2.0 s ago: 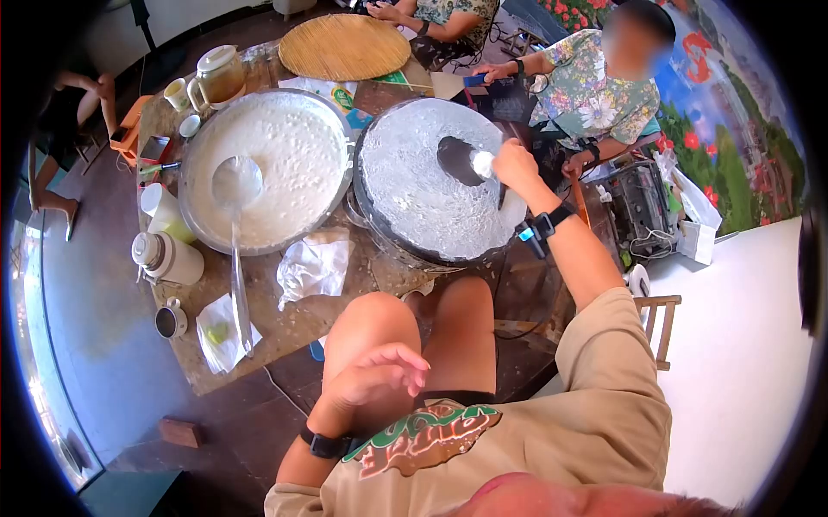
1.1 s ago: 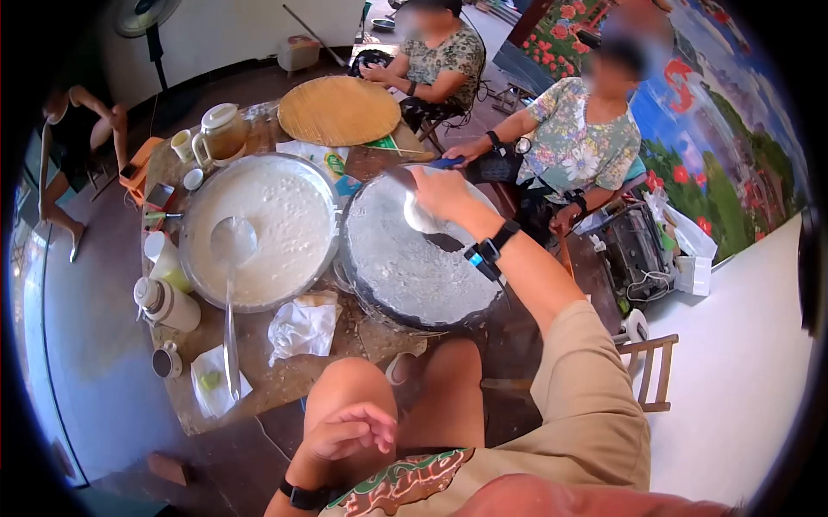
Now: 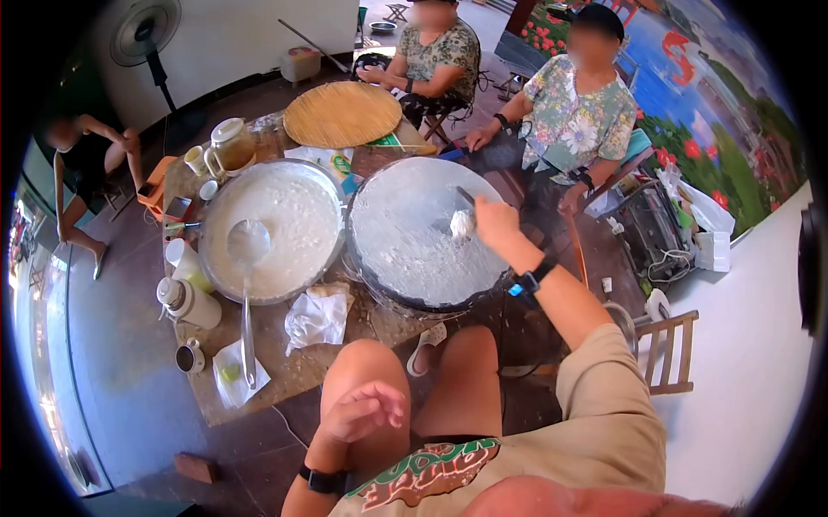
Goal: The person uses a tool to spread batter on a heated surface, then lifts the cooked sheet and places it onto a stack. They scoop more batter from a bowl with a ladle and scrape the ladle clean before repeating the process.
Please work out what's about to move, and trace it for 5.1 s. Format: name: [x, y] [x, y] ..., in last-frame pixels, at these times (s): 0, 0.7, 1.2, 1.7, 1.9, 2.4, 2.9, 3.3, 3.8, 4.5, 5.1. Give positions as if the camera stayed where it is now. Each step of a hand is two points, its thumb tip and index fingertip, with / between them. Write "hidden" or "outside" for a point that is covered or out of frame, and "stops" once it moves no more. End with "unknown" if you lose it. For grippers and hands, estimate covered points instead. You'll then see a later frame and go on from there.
dark wooden batter scraper: [470, 200] [406, 199] [492, 223] [377, 212] [381, 152] [441, 193] [298, 221] [390, 185] [465, 304] [489, 313] [550, 334]
left hand: [371, 403]/[394, 399] [347, 406]/[371, 402] [345, 412]/[367, 409] [338, 409]/[364, 407] [334, 410]/[360, 408] [327, 415]/[354, 413] [324, 416]/[350, 413] [321, 420]/[343, 417] [336, 430]/[356, 422] [371, 473]/[373, 462] [376, 483]/[372, 476]
right hand: [484, 216]/[482, 207] [433, 196]/[428, 190] [493, 234]/[502, 226] [373, 177]/[383, 173] [386, 168]/[385, 160] [438, 194]/[443, 192] [293, 194]/[302, 193] [411, 188]/[409, 174] [471, 320]/[465, 310] [501, 300]/[498, 294] [565, 334]/[557, 342]

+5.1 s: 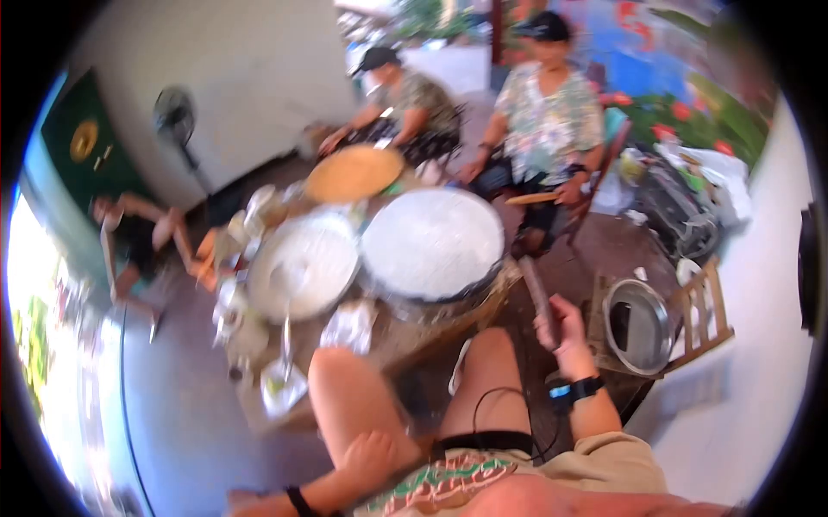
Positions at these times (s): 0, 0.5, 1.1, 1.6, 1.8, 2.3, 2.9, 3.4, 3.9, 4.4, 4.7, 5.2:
dark wooden batter scraper: [538, 300] [471, 347] [463, 351] [461, 350] [461, 351] [461, 352] [460, 356] [464, 349] [459, 351] stops
left hand: [389, 460]/[385, 453] [379, 463]/[376, 457] [371, 440]/[372, 427] [370, 438]/[369, 435] [370, 438]/[369, 436] [358, 422]/[355, 418] [348, 275]/[377, 273] [250, 394]/[283, 376] [289, 394]/[327, 374] [343, 353]/[362, 341] stops
right hand: [554, 297]/[547, 305] [479, 340]/[465, 343] [469, 343]/[463, 354] [468, 342]/[463, 357] [469, 342]/[464, 355] [468, 341]/[463, 357] [469, 343]/[457, 349] [476, 339]/[464, 347] [468, 345]/[459, 351] [467, 338]/[454, 347] stops

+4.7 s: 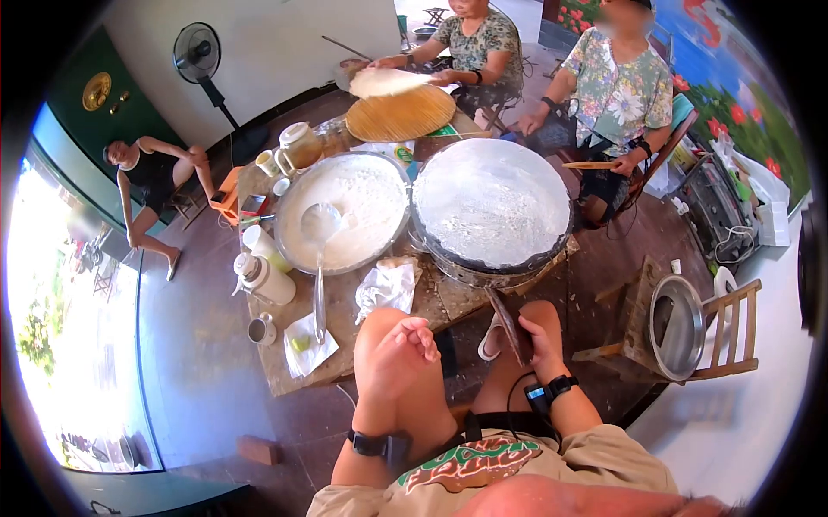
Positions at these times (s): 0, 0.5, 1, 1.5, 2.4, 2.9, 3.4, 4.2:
long metal ladle: [320, 262] [320, 262] [320, 262] [320, 262] [320, 262] [320, 262] [321, 261] [288, 225]
left hand: [399, 334]/[421, 322] [398, 333]/[422, 320] [398, 334]/[420, 323] [400, 335]/[421, 324] [380, 351]/[395, 295] [158, 412]/[116, 448] [313, 295]/[323, 296] [300, 270]/[300, 279]

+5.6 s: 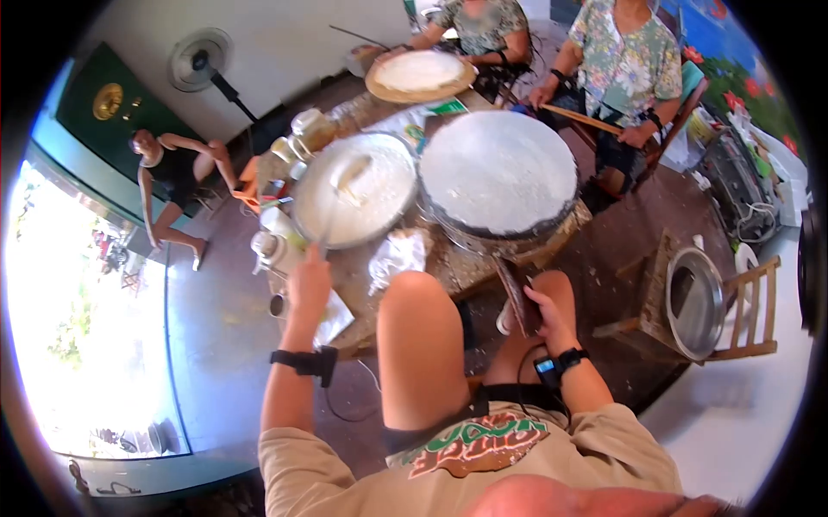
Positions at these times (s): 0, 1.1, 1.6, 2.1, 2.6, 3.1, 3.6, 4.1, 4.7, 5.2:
long metal ladle: [331, 211] [324, 215] [285, 175] [285, 180] [326, 214] [338, 226] [286, 171] [282, 183] [295, 197] [295, 195]
left hand: [324, 263]/[315, 245] [310, 231]/[314, 235] [276, 249]/[267, 210] [274, 274]/[276, 232] [307, 273]/[312, 241] [330, 244]/[329, 248] [287, 242]/[277, 212] [287, 276]/[272, 256] [299, 275]/[285, 264] [305, 273]/[290, 262]

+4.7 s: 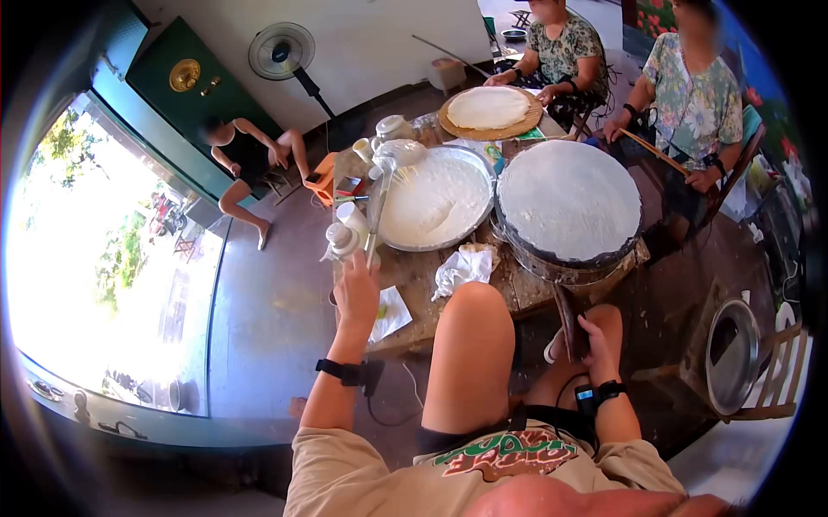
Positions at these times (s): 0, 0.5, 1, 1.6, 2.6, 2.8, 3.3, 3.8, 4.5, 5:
long metal ladle: [383, 194] [384, 193] [376, 183] [374, 180] [371, 180] [372, 180] [373, 181] [401, 215] [407, 222] [403, 223]
left hand: [373, 267]/[362, 255] [379, 266]/[366, 254] [374, 259]/[360, 249] [373, 254]/[360, 243] [371, 253]/[356, 242] [371, 252]/[356, 242] [371, 255]/[355, 245] [384, 272]/[373, 263] [401, 268]/[390, 261] [399, 268]/[388, 261]

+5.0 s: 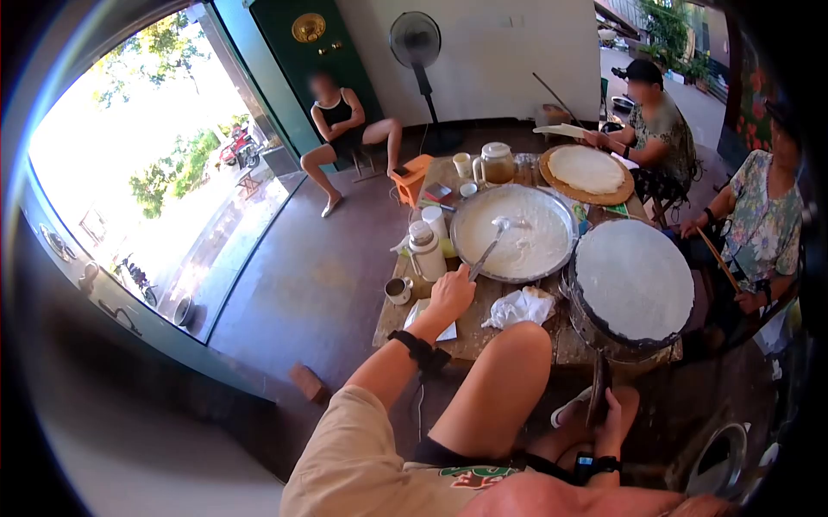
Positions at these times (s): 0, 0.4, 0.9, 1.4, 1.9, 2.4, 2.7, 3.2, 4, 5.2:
long metal ladle: [492, 246] [493, 240] [498, 241] [491, 243] [485, 256] [484, 258] [483, 259] [484, 252] [485, 213] [499, 263]
left hand: [472, 285]/[464, 274] [470, 283]/[463, 270] [476, 278]/[469, 267] [473, 286]/[464, 274] [468, 296]/[458, 286] [468, 295]/[453, 281] [469, 292]/[454, 278] [467, 294]/[453, 295] [466, 275]/[454, 274] [476, 301]/[463, 291]

